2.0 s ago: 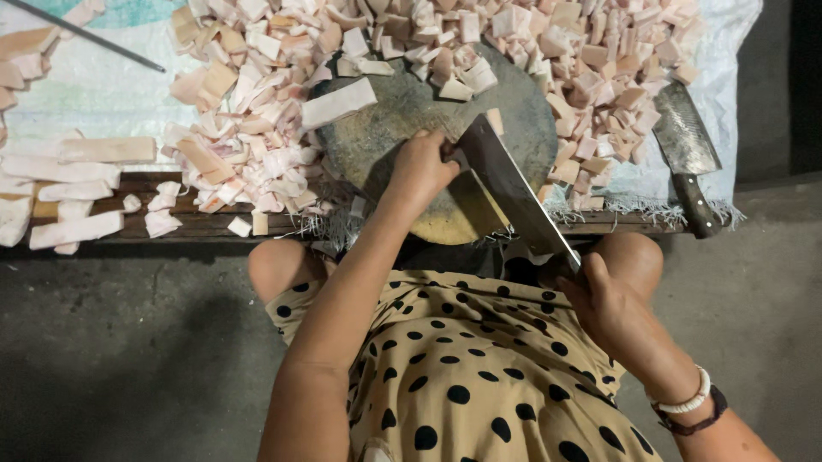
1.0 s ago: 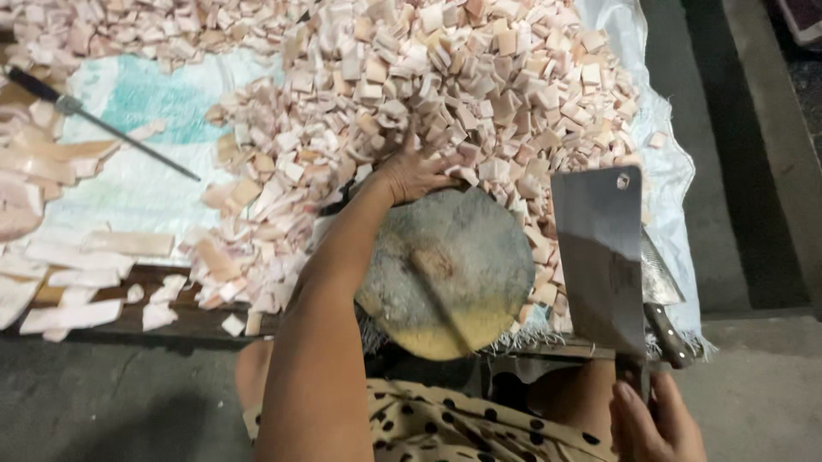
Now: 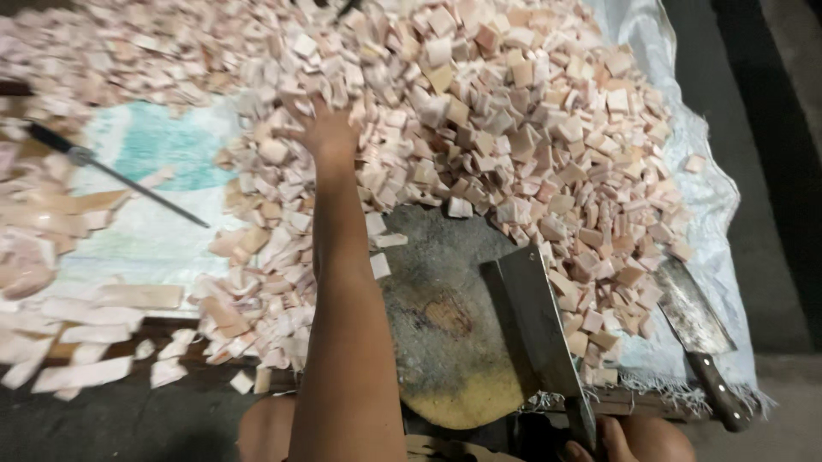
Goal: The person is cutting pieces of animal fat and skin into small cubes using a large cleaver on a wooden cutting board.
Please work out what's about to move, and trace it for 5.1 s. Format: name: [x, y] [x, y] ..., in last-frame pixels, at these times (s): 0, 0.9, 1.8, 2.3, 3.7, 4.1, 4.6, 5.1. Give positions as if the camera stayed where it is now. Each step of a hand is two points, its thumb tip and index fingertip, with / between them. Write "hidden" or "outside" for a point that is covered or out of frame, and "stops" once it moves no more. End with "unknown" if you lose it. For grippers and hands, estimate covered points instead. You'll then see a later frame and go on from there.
large steel cleaver: [539, 321] [550, 332] [527, 366] [526, 375] [518, 320] [478, 337] [490, 300] [481, 346]
long white fat strip: [379, 266] [376, 280] [481, 364] [470, 370] [439, 309] [445, 313] [440, 318] hidden
left hand: [366, 118]/[347, 107] [362, 299]/[355, 281] [460, 396]/[455, 376] [460, 392]/[451, 381] [431, 326]/[423, 321] [439, 324]/[419, 320] [429, 328]/[413, 321] [429, 294]/[426, 292]
right hand: [567, 439]/[583, 415] outside/[604, 434] outside outside [557, 437]/[575, 430] [536, 451]/[559, 439] [540, 443]/[564, 440] [548, 450]/[544, 443]

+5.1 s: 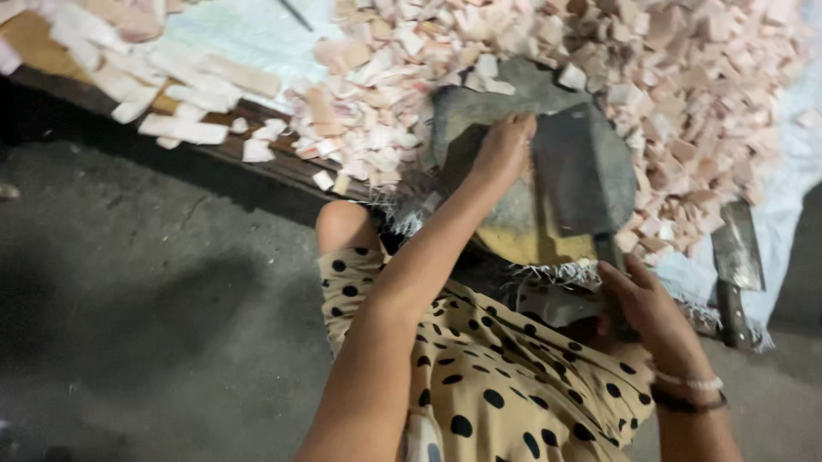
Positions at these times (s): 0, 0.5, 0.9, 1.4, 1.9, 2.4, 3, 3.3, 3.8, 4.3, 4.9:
large steel cleaver: [574, 171] [539, 162] [582, 164] [594, 160] [592, 162] [603, 158] [575, 167] [604, 156] [555, 171] [596, 146] [589, 163]
short white fat strip: hidden hidden [376, 96] [466, 121] [467, 120] [463, 122] [463, 122] [463, 122] [463, 122] [469, 128] [538, 145]
short white fat strip: hidden hidden hidden hidden hidden [545, 134] [533, 153] [530, 151] [521, 155] hidden hidden
left hand: [522, 136]/[520, 132] [338, 118]/[324, 108] [378, 108]/[380, 93] [452, 122]/[452, 120] [456, 128]/[457, 111] [542, 149]/[540, 121] [519, 165]/[515, 144] [520, 164]/[519, 145] [505, 156]/[500, 139] [469, 144]/[463, 119] [512, 145]/[514, 125]
right hand: [604, 266]/[599, 266] [568, 273]/[574, 276] [597, 264]/[605, 266] [601, 263]/[616, 271] [600, 265]/[614, 267] [605, 261]/[626, 264] [591, 262]/[612, 260] [605, 256]/[627, 258] [576, 279]/[597, 263] [608, 250]/[631, 249] [601, 259]/[616, 262]

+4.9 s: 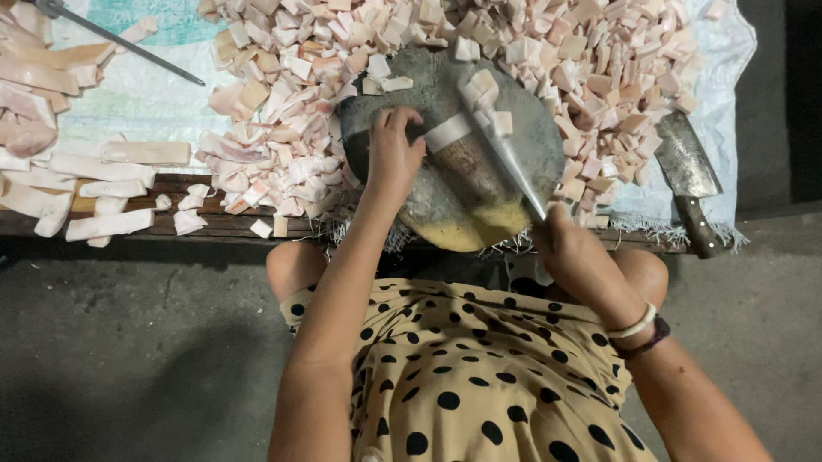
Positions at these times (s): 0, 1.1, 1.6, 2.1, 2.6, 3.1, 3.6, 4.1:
large steel cleaver: [495, 139] [509, 98] [464, 151] [498, 128] [501, 118] [469, 142] [453, 152] [490, 129]
pale pink fat strip: hidden hidden hidden [266, 79] [443, 137] [423, 145] [410, 154] [426, 142]
left hand: [422, 140]/[417, 122] [432, 122]/[431, 114] [228, 110]/[217, 84] [272, 92]/[254, 94] [448, 165]/[443, 151] [404, 177]/[402, 152] [404, 185]/[391, 152] [425, 161]/[420, 138]
right hand: [534, 228]/[550, 227] [536, 227]/[545, 225] [516, 243]/[532, 237] [534, 222]/[545, 223] [538, 224]/[556, 219] [521, 238]/[536, 223] [512, 248]/[529, 209] [532, 230]/[551, 220]

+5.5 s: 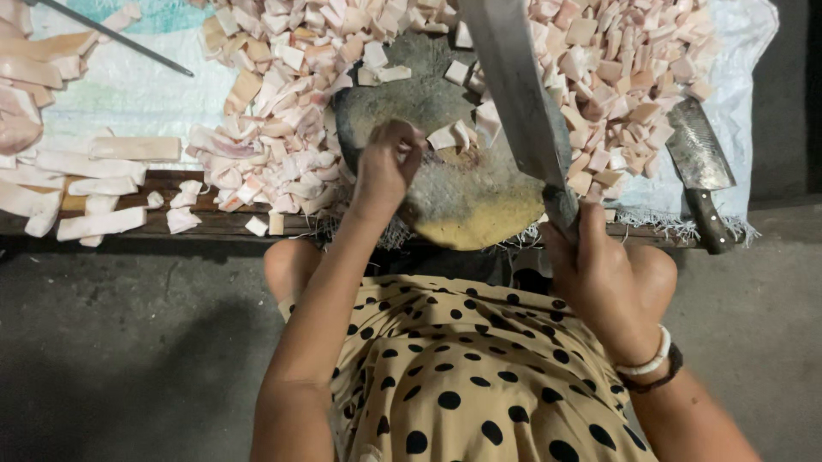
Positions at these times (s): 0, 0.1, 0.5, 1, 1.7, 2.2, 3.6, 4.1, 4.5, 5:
large steel cleaver: [514, 87] [493, 95] [505, 133] [463, 131] [508, 117] [525, 65] [493, 84] [471, 140] [495, 127] [490, 115]
pale pink fat strip: [443, 137] [443, 137] [459, 127] hidden hidden hidden hidden hidden hidden hidden
narrow pink fat strip: hidden hidden hidden hidden [440, 109] [442, 145] [444, 135] hidden hidden hidden
narrow pink fat strip: hidden hidden hidden hidden hidden hidden hidden [273, 90] [439, 111] [442, 144]
left hand: [424, 144]/[417, 141] [412, 143]/[401, 140] [448, 145]/[450, 138] [240, 98]/[224, 77] [418, 124]/[422, 120] [423, 176]/[420, 155] [360, 103]/[360, 88] [272, 101]/[264, 97] [418, 123]/[419, 124] [421, 173]/[418, 162]
right hand: [549, 239]/[573, 224] [536, 239]/[562, 220] [543, 240]/[558, 241] [517, 243]/[538, 236] [541, 225]/[558, 231] [552, 220]/[577, 204] [539, 218]/[568, 206] [523, 236]/[536, 228] [532, 229]/[549, 228] [539, 245]/[557, 234]

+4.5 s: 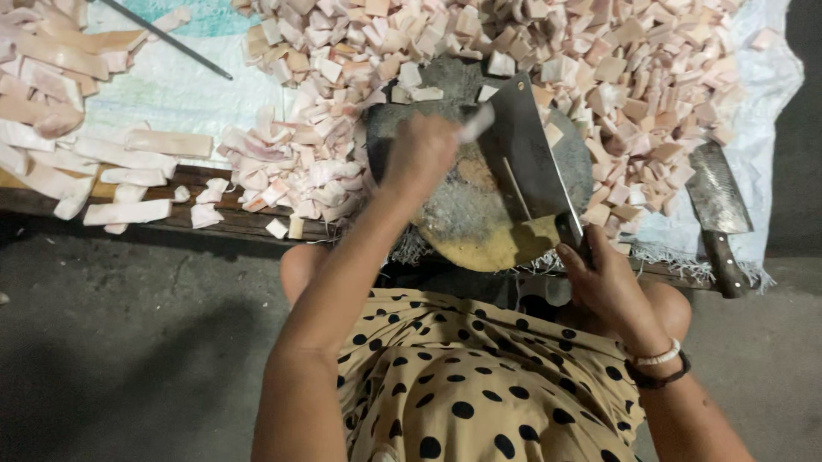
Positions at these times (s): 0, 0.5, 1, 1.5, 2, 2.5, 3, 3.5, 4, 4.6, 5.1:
large steel cleaver: [530, 145] [528, 132] [496, 139] [537, 133] [478, 170] [525, 139] [529, 142] [526, 143] [534, 124] [546, 108] [545, 100]
narrow pink fat strip: [475, 124] [475, 157] [465, 163] [487, 153] hidden hidden hidden hidden hidden hidden hidden
long pale fat strip: hidden hidden hidden hidden hidden hidden [309, 84] [379, 89] [478, 163] [474, 166] [470, 164]
left hand: [454, 134]/[455, 136] [452, 183]/[450, 172] [436, 175]/[434, 166] [469, 151]/[468, 145] [312, 104]/[292, 102] [293, 93]/[289, 88] [315, 109]/[308, 117] [368, 86]/[378, 77] [452, 194]/[448, 160] [450, 193]/[443, 170] [456, 189]/[445, 167]
right hand: [559, 247]/[576, 247] [565, 263]/[584, 254] [544, 259]/[564, 252] [576, 250]/[590, 244] [531, 267]/[543, 260] [564, 241]/[583, 231] [563, 243]/[585, 237] [562, 245]/[584, 237] [563, 233]/[584, 228] [577, 250]/[597, 241] [571, 241]/[593, 231]

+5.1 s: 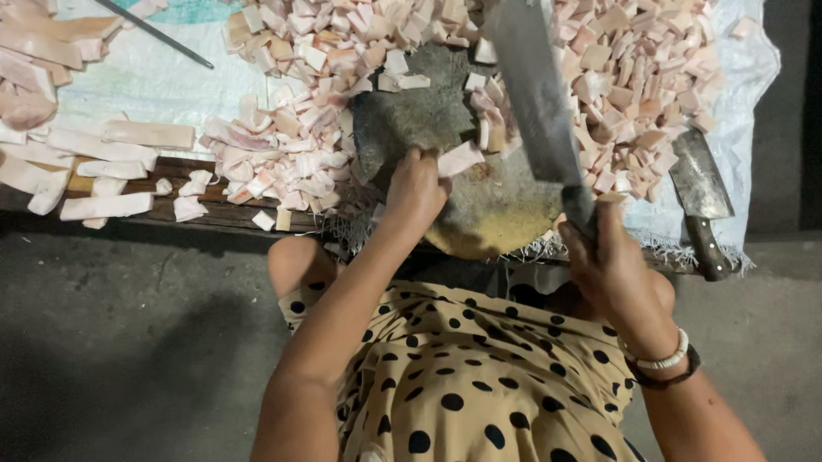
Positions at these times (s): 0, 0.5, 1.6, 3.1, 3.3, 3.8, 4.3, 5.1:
large steel cleaver: [533, 92] [510, 98] [466, 172] [516, 143] [521, 124] [499, 153] [552, 83] [543, 77]
fat strip with reddish streak: [236, 135] [236, 135] [236, 135] [453, 121] [470, 153] [455, 156] [459, 149] [465, 151]
left hand: [445, 185]/[433, 163] [447, 169]/[432, 132] [447, 177]/[432, 159] [449, 151]/[454, 111] [455, 171]/[463, 129] [434, 183]/[431, 170] [432, 178]/[427, 167] [450, 177]/[441, 164]
right hand: [562, 236]/[583, 225] [553, 239]/[577, 230] [519, 259]/[534, 247] [552, 248]/[563, 249] [557, 233]/[575, 231] [547, 244]/[565, 230] [580, 233]/[603, 207] [570, 233]/[593, 221]

